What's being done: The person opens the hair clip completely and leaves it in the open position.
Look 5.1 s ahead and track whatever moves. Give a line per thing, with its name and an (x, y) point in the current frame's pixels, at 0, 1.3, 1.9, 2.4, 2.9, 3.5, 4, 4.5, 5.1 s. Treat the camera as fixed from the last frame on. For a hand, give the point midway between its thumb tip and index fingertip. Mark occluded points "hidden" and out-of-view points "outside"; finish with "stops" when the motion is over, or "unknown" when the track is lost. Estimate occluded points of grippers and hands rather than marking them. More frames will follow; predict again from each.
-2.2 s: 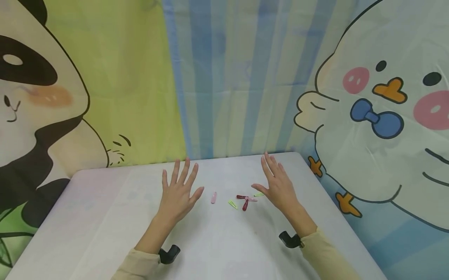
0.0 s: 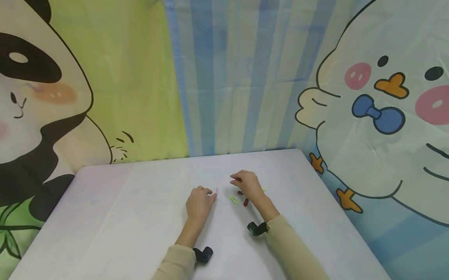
right hand: (229, 180) (219, 189) stops

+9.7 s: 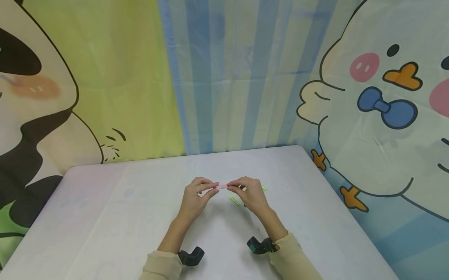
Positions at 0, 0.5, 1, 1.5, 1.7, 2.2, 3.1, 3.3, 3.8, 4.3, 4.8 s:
pink hair clip: (222, 187) (222, 187) (222, 188) (222, 189) (222, 189) (222, 191) (222, 193) (222, 193) (222, 194) (221, 197) (222, 199)
left hand: (217, 188) (216, 189) (216, 190) (216, 191) (216, 191) (215, 193) (216, 195) (215, 195) (215, 196) (214, 198) (215, 201)
right hand: (226, 188) (227, 188) (226, 189) (226, 189) (226, 190) (225, 191) (226, 194) (226, 194) (225, 195) (226, 197) (225, 200)

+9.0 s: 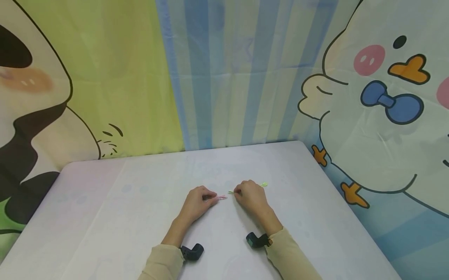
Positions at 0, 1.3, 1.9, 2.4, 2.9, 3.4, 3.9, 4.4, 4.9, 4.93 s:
lime green hair clip: (232, 192) (221, 186) (222, 187) (219, 191) (220, 191) (223, 189) (222, 189) stops
left hand: (215, 198) (214, 187) (215, 189) (212, 194) (214, 194) (220, 192) (217, 191) (214, 188) stops
right hand: (233, 194) (223, 189) (225, 187) (223, 192) (225, 192) (227, 191) (223, 190) stops

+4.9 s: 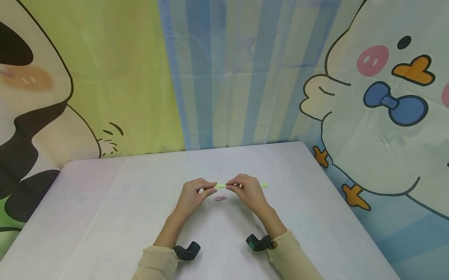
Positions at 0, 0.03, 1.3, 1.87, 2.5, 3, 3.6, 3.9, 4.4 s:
right hand: (225, 187) (225, 187) (226, 193) (226, 193) (226, 194) (225, 195) (225, 195) (226, 193) (239, 186)

